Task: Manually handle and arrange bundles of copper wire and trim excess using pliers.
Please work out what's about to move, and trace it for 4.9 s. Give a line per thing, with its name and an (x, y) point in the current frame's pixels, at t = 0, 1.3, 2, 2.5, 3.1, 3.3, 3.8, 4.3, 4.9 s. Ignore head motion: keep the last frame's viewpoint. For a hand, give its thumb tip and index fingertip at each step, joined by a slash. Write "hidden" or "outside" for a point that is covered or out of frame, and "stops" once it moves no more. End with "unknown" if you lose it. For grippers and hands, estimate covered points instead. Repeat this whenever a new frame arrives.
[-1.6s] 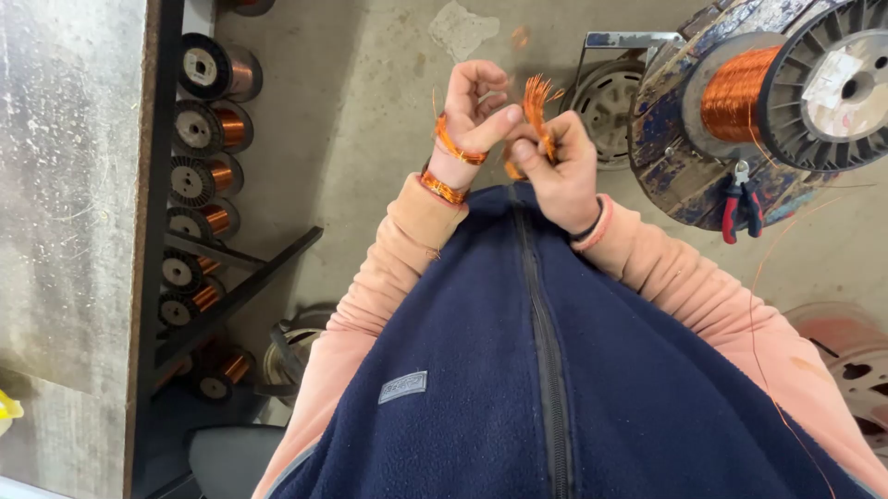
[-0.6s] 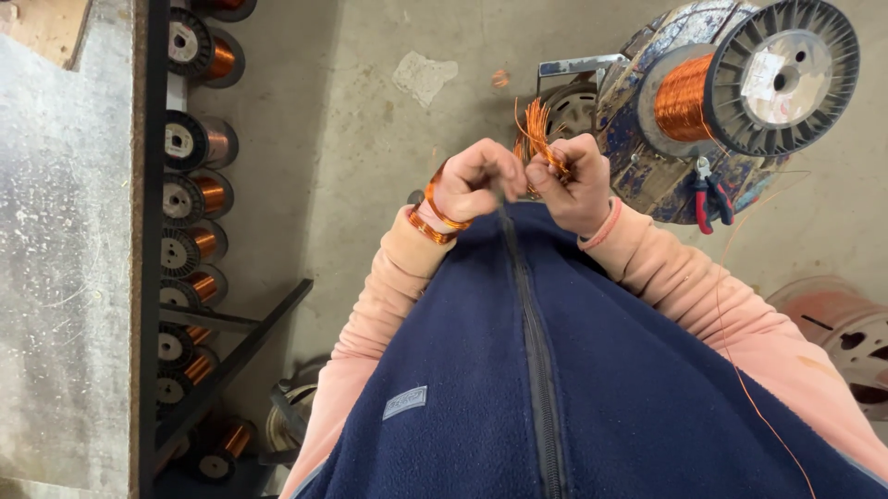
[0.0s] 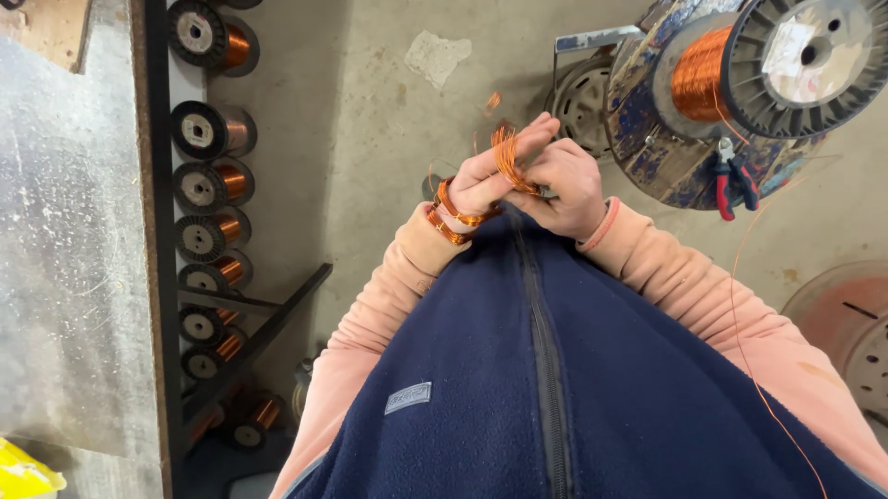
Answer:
coil of copper wire: (511, 161) (485, 221) (459, 193) (372, 147) (315, 128) (321, 128) (403, 143) (468, 151) (465, 151)
thin copper wire strand: hidden hidden (520, 152) (520, 146) (478, 179) (476, 176) (513, 165) (522, 179) (518, 176)
left hand: (508, 179)/(544, 137) (474, 262)/(524, 218) (437, 191)/(481, 207) (384, 163)/(399, 139) (297, 135)/(322, 118) (304, 138)/(332, 127) (425, 163)/(424, 133) (514, 189)/(512, 177) (507, 186)/(504, 179)
right hand: (504, 192)/(523, 181) (511, 209)/(491, 166) (551, 154)/(548, 150) (578, 137)/(574, 135) (563, 179)/(573, 176) (556, 172)/(559, 169) (536, 170)/(542, 163) (528, 180)/(530, 175) (524, 168)/(529, 160)

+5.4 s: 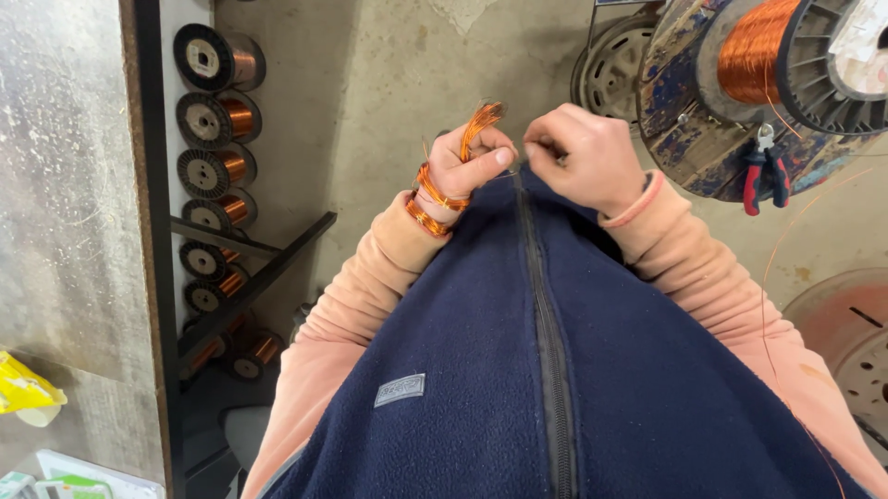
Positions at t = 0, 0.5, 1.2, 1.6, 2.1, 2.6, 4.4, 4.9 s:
coil of copper wire: (479, 128) (474, 124) (479, 130) (460, 117) (392, 94) (421, 108) (422, 112) (435, 99)
thin copper wire strand: (519, 162) (523, 139) (528, 156) (537, 148) (516, 149) (481, 107) (496, 112) (507, 168)
left hand: (505, 154)/(508, 150) (501, 155)/(504, 149) (501, 162)/(504, 160) (485, 148)/(488, 145) (418, 115)/(419, 114) (452, 132)/(454, 129) (463, 137)/(470, 131) (468, 118)/(482, 117)
right hand: (529, 143)/(533, 138) (547, 147)/(546, 143) (557, 146)/(566, 145) (590, 132)/(587, 131) (617, 185)/(623, 181) (522, 132)/(508, 97) unknown

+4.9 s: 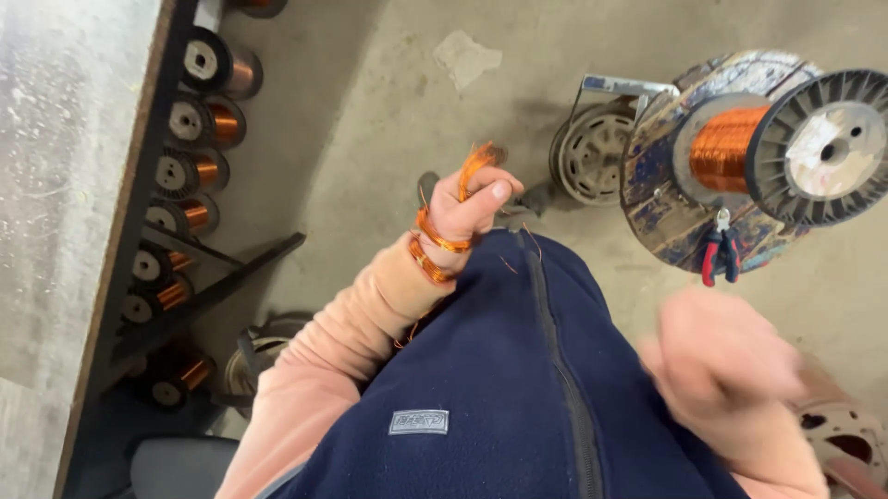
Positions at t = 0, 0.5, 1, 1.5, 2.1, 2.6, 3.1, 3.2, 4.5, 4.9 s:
coil of copper wire: (477, 165) (473, 163) (477, 169) (499, 189) (505, 186) stops
thin copper wire strand: (531, 236) (521, 219) (533, 180) (527, 241) (539, 240) (545, 243) (535, 250) (549, 230) (535, 251) (541, 253)
left hand: (505, 187)/(514, 188) (501, 182)/(513, 184) (507, 195)/(515, 191) (524, 237)/(522, 240) (530, 245)/(527, 236) (527, 247)/(531, 242) (527, 253)/(520, 250) stops
right hand: (642, 333)/(657, 342) (532, 224)/(530, 222) (536, 222)/(537, 212) (552, 221)/(533, 220) (555, 246)/(551, 231) (537, 254)/(550, 244) (529, 255)/(539, 246) (531, 258)/(538, 254) (535, 257)/(548, 253) (544, 255)/(562, 238)

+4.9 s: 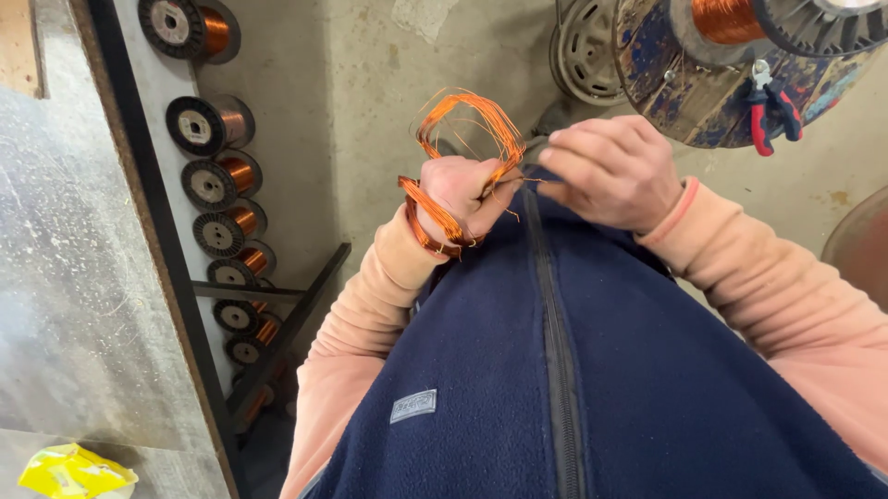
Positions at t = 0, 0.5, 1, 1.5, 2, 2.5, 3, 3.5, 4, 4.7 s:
thin copper wire strand: (533, 179) (531, 177) (534, 175) (536, 168) (536, 176) (531, 173) (532, 175) (531, 175) (528, 172) (532, 161)
right hand: (537, 181)/(546, 154) (551, 189)/(547, 180) (555, 176)/(552, 198) (549, 178)/(550, 184) (551, 181)/(548, 183) (545, 193)/(550, 187) (555, 180)/(552, 191) (549, 184)/(553, 184) (543, 185)/(550, 178) (560, 145)/(554, 174)

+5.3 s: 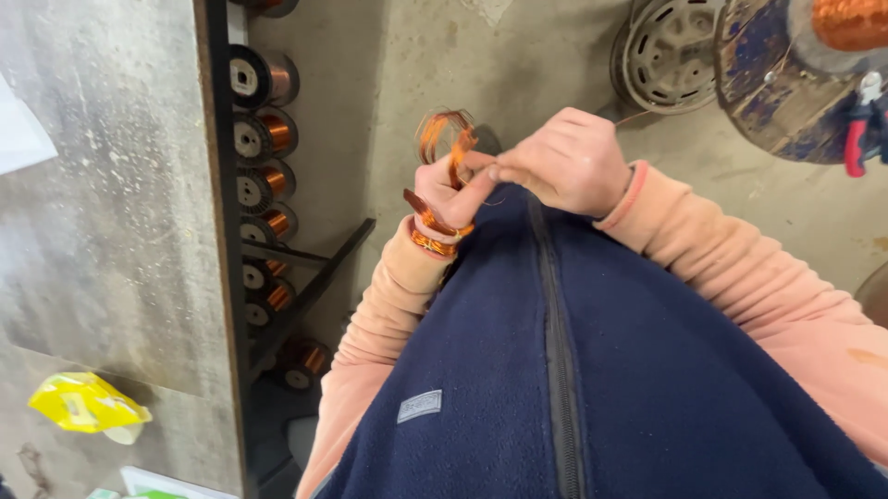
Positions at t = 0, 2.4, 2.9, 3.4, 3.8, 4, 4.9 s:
coil of copper wire: (448, 143) (475, 14) outside outside (691, 23) (686, 48) (502, 61)
thin copper wire strand: (499, 169) (571, 17) outside outside outside outside (607, 58)
left hand: (493, 170)/(493, 167) (452, 36)/(479, 28) outside outside (712, 33)/(711, 36) (716, 58)/(714, 53) (507, 66)/(515, 56)

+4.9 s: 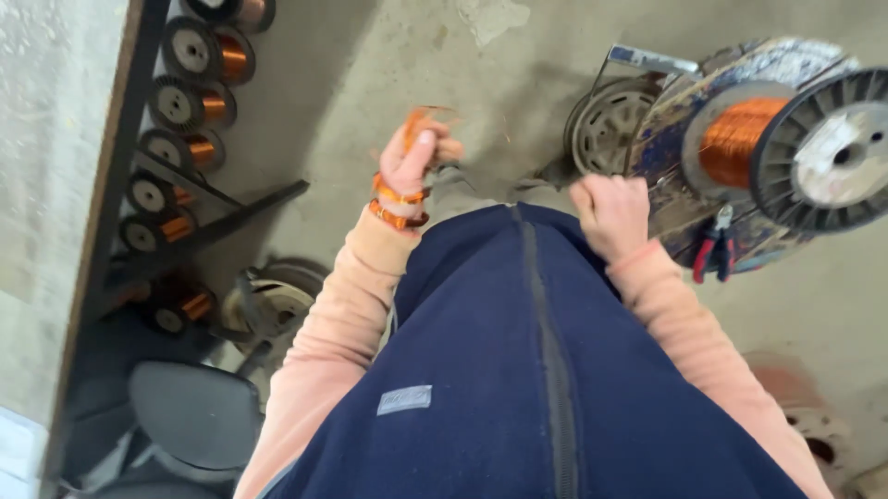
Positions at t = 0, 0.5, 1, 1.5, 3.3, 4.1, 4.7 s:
coil of copper wire: (420, 126) (373, 51) (474, 101) (467, 75) (401, 86) (385, 53) (355, 87)
thin copper wire strand: (513, 164) (450, 140) (540, 97) (538, 73) (471, 98) (608, 115) (470, 97)
left hand: (422, 133)/(435, 126) (358, 56)/(395, 42) (473, 117)/(490, 121) (464, 94)/(481, 108) (401, 100)/(412, 81) (430, 84)/(400, 8) (363, 99)/(378, 88)
right hand: (574, 184)/(583, 193) (648, 281)/(640, 277) outside outside unknown

